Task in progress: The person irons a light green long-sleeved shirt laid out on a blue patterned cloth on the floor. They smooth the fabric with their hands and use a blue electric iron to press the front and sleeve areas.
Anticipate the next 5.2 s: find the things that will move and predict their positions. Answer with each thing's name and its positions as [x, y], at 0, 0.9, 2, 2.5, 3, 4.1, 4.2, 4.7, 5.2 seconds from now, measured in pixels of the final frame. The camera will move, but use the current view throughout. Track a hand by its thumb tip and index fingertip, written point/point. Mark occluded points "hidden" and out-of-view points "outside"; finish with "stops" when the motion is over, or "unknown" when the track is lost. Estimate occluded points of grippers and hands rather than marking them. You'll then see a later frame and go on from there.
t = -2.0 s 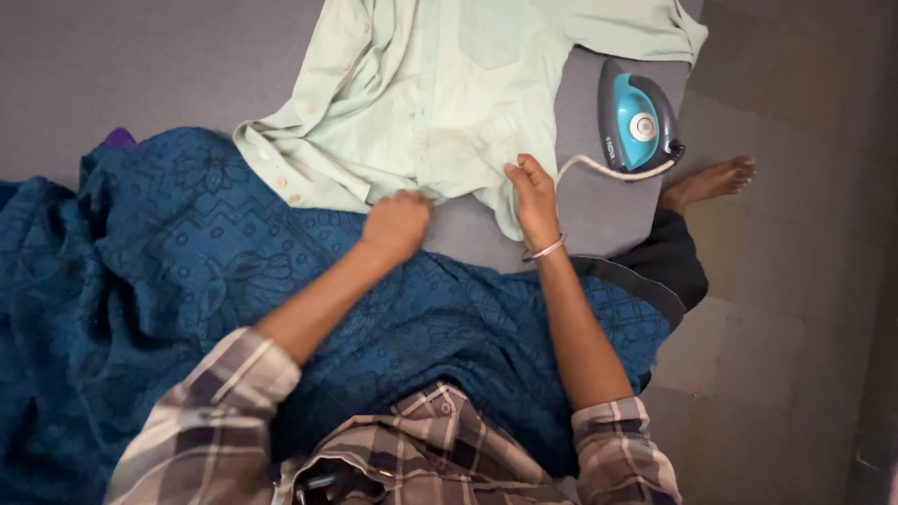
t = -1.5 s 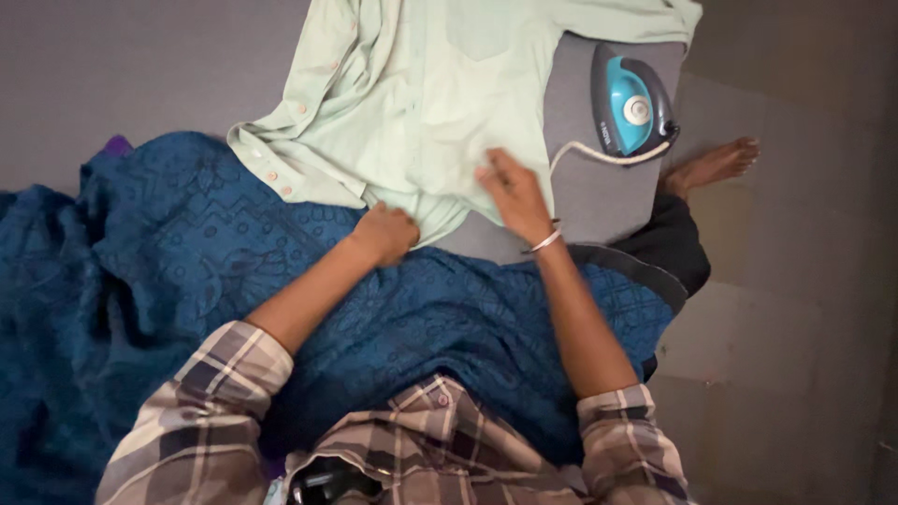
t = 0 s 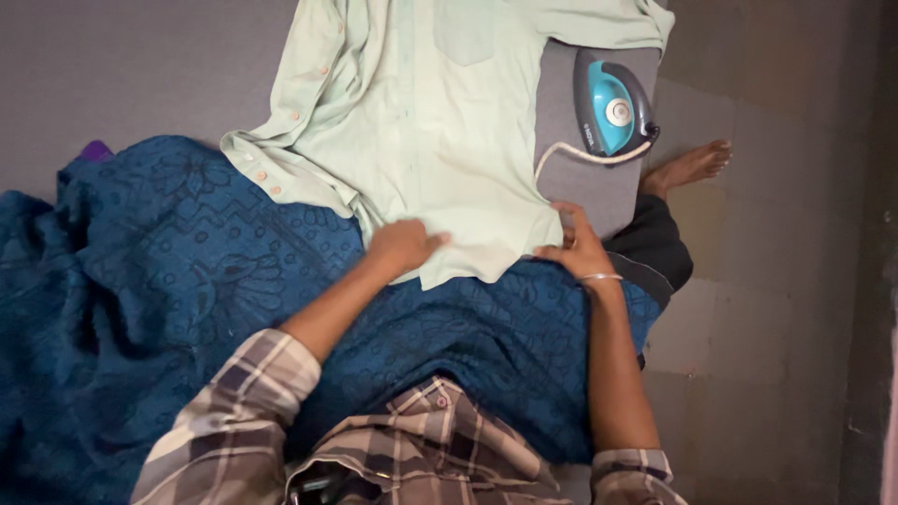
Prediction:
light green long-sleeved shirt: [421, 112] [408, 100] [409, 89] [416, 85] [415, 82] [411, 82] [396, 85] [404, 92] [406, 99]
left hand: [450, 236]/[417, 240] [396, 225]/[388, 204] [531, 175]/[536, 174] [535, 170]/[538, 168] [500, 129]/[515, 111] [275, 109]/[269, 107] [265, 109]/[253, 103] [406, 220]/[383, 177] [398, 205]/[407, 192]
right hand: [541, 254]/[554, 212] [563, 193]/[577, 193] [552, 239]/[552, 219] [554, 223]/[558, 218] [554, 227]/[560, 207] [546, 233]/[545, 230] [534, 234]/[533, 232] [538, 249]/[540, 244] [512, 197]/[531, 195]

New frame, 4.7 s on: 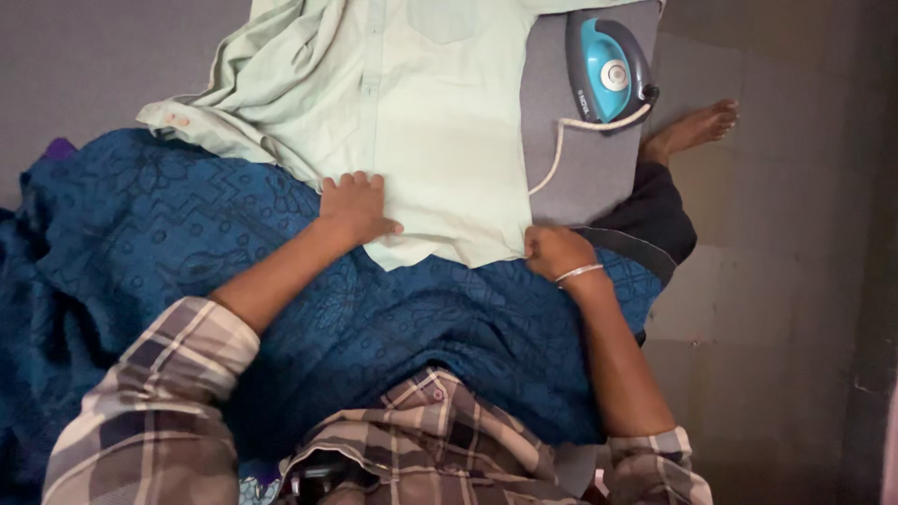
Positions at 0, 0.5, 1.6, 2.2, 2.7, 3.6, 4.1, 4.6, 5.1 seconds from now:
light green long-sleeved shirt: [393, 101] [395, 107] [403, 107] [396, 106] [395, 106] [407, 59] [406, 41] [402, 15] outside
left hand: [397, 230]/[373, 187] [389, 216]/[398, 202] [401, 253]/[398, 212] [443, 216]/[438, 136] [434, 158]/[397, 99] [394, 47]/[370, 11] outside outside outside
right hand: [531, 256]/[533, 251] [504, 203]/[524, 201] [551, 196]/[559, 197] [615, 166]/[621, 167] [512, 171]/[539, 171] [452, 5]/outside outside outside outside

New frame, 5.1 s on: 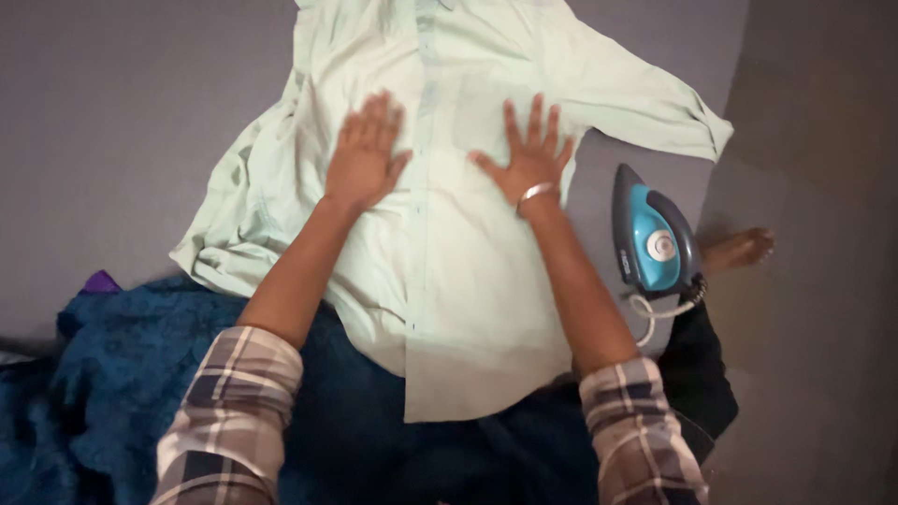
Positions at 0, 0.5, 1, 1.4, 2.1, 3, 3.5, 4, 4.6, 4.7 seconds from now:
light green long-sleeved shirt: [428, 175] [426, 193] [427, 212] [423, 190] [419, 188] [453, 192] [450, 202] [445, 208] [425, 200] [420, 197]
left hand: [412, 154]/[398, 107] [398, 245]/[387, 193] [330, 289]/[316, 260] [281, 178]/[260, 165] [256, 153]/[237, 143] [292, 154]/[267, 151] unknown
right hand: [469, 158]/[509, 104] [448, 242]/[473, 187] [378, 351]/[388, 311] [386, 306]/[389, 297] [400, 308]/[403, 299] [488, 216]/[479, 215] [473, 232]/[469, 218] [380, 296]/[375, 280] [459, 294]/[477, 245] [459, 297]/[474, 248]

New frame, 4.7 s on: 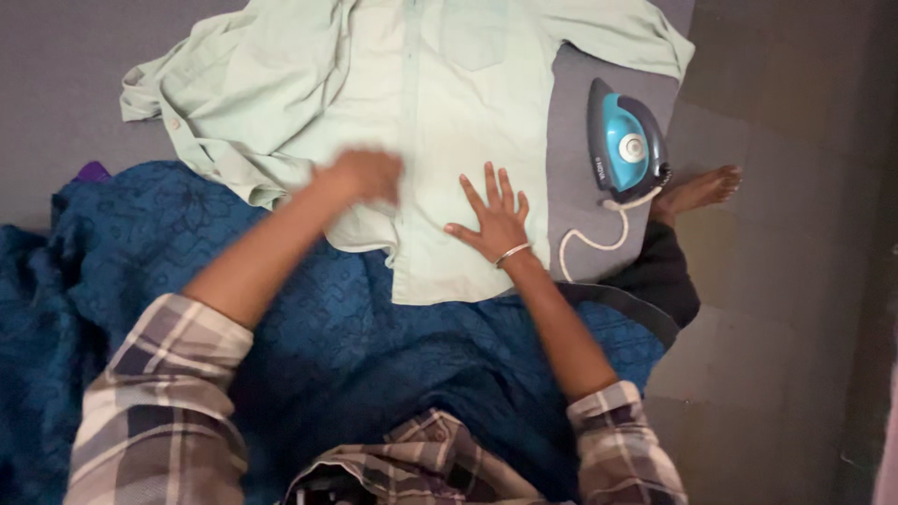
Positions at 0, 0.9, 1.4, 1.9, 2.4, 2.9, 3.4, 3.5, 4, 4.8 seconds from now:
light green long-sleeved shirt: [407, 119] [394, 152] [385, 150] [397, 108] [386, 58] [397, 39] [394, 47] [389, 44] [385, 27] [392, 55]
left hand: [385, 208]/[388, 174] [379, 272]/[378, 268] [368, 336]/[355, 318] [452, 176]/[421, 115] [435, 186]/[395, 118] [435, 190]/[401, 118] [435, 199]/[401, 131] [433, 198]/[399, 130] [433, 193]/[396, 125] [441, 196]/[399, 127]
right hand: [446, 230]/[464, 178] [527, 304]/[529, 269] [531, 290]/[530, 277] [475, 168]/[510, 131] [461, 67]/[507, 30] outside outside outside outside [439, 49]/outside

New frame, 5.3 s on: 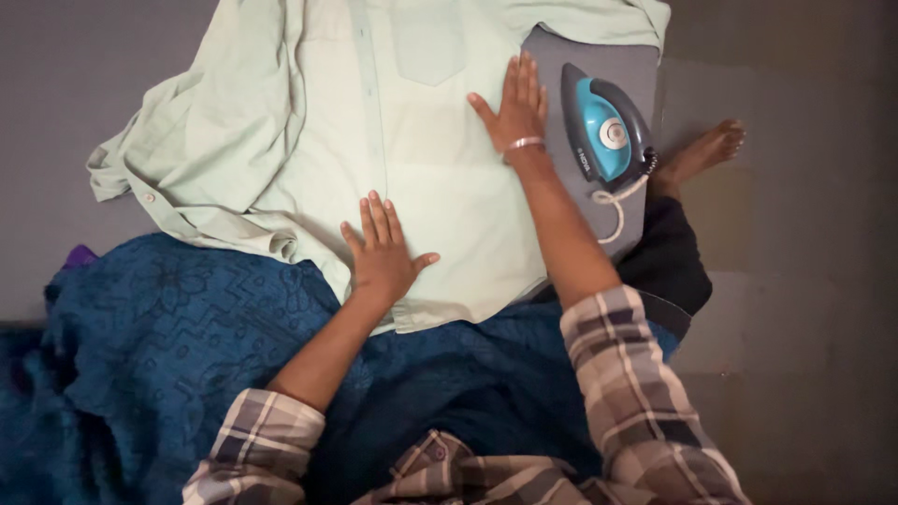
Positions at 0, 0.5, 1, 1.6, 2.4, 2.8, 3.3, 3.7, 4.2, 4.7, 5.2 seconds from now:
left hand: [438, 255]/[385, 202] [382, 189]/[364, 187] [358, 91]/[336, 82] outside [440, 178]/[395, 136] [434, 197]/[385, 155] [442, 242]/[390, 189] [435, 297]/[392, 224] [419, 259]/[392, 231] [410, 262]/[387, 231] [408, 261]/[385, 230]
right hand: [465, 100]/[510, 58] [457, 93]/[499, 46] [458, 86]/[495, 39] [459, 90]/[489, 42] [462, 111]/[492, 66] [482, 191]/[524, 150] [498, 275]/[541, 230] [473, 278]/[488, 226] [534, 346]/[509, 291] [525, 344]/[501, 289] [549, 330]/[528, 282]

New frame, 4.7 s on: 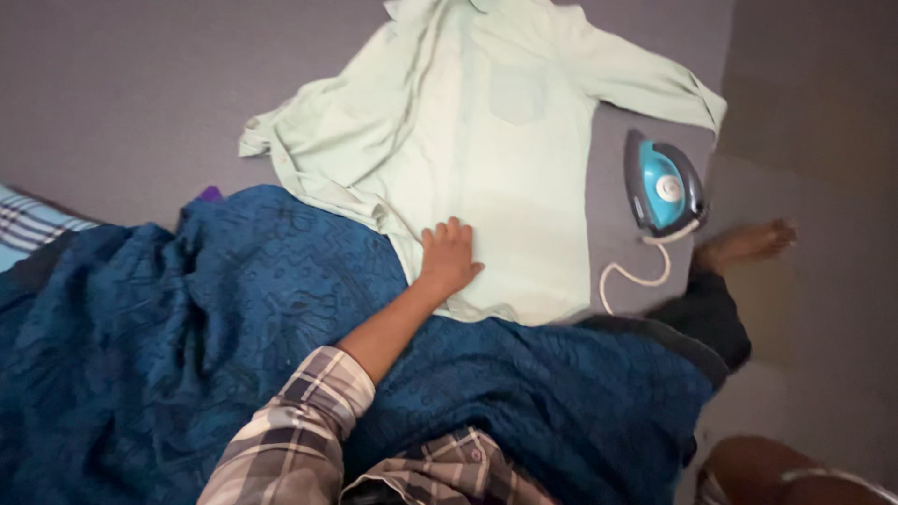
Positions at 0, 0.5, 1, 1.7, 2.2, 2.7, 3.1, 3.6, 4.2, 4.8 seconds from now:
blue electric iron: [662, 185] [662, 185] [662, 185] [663, 185] [663, 194] [555, 226] [547, 209] [527, 175] [521, 166] [535, 210]
left hand: [481, 268]/[466, 232] [479, 266]/[464, 231] [479, 265]/[464, 230] [466, 226]/[458, 195] [491, 246]/[483, 158] [489, 265]/[480, 176] stops
right hand: [643, 387]/[628, 324] [672, 380]/[657, 324] [718, 292]/[706, 255] [668, 186]/[698, 176] [657, 177]/[690, 177] [547, 213]/[570, 206] [535, 193]/[559, 198] [516, 156]/[539, 162] [508, 145]/[531, 151] [524, 188]/[547, 195]

